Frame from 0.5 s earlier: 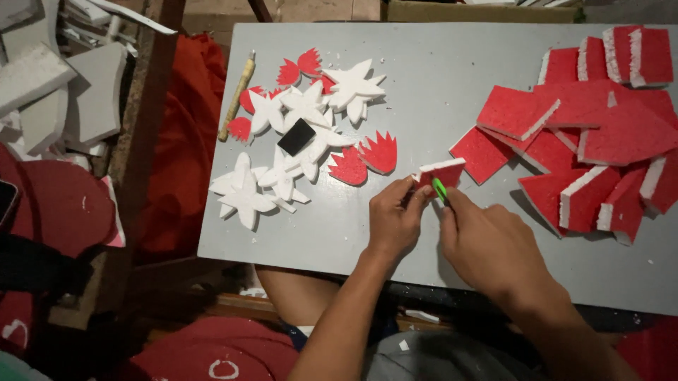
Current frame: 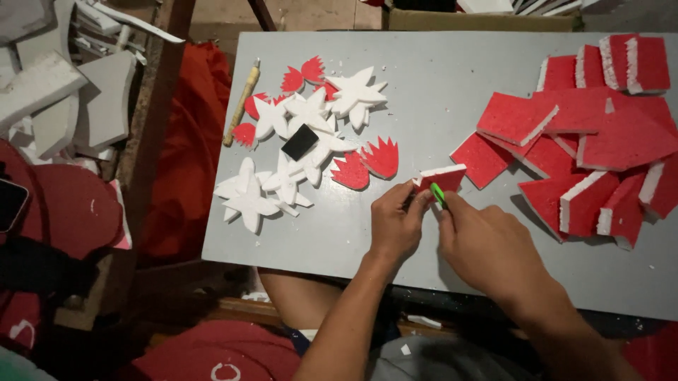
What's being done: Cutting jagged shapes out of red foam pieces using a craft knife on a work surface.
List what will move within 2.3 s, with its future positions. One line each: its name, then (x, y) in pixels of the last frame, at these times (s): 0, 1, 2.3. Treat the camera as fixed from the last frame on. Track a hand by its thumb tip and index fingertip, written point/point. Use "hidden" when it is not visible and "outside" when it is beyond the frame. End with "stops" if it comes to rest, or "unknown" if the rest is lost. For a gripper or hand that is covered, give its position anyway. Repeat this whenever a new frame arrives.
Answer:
green craft knife: (438, 194) (438, 169) (448, 186)
red foam piece with a partly jagged edge: (441, 180) (436, 194) (436, 184)
right hand: (443, 211)/(446, 219) (441, 184)/(437, 191) (455, 210)/(448, 187)

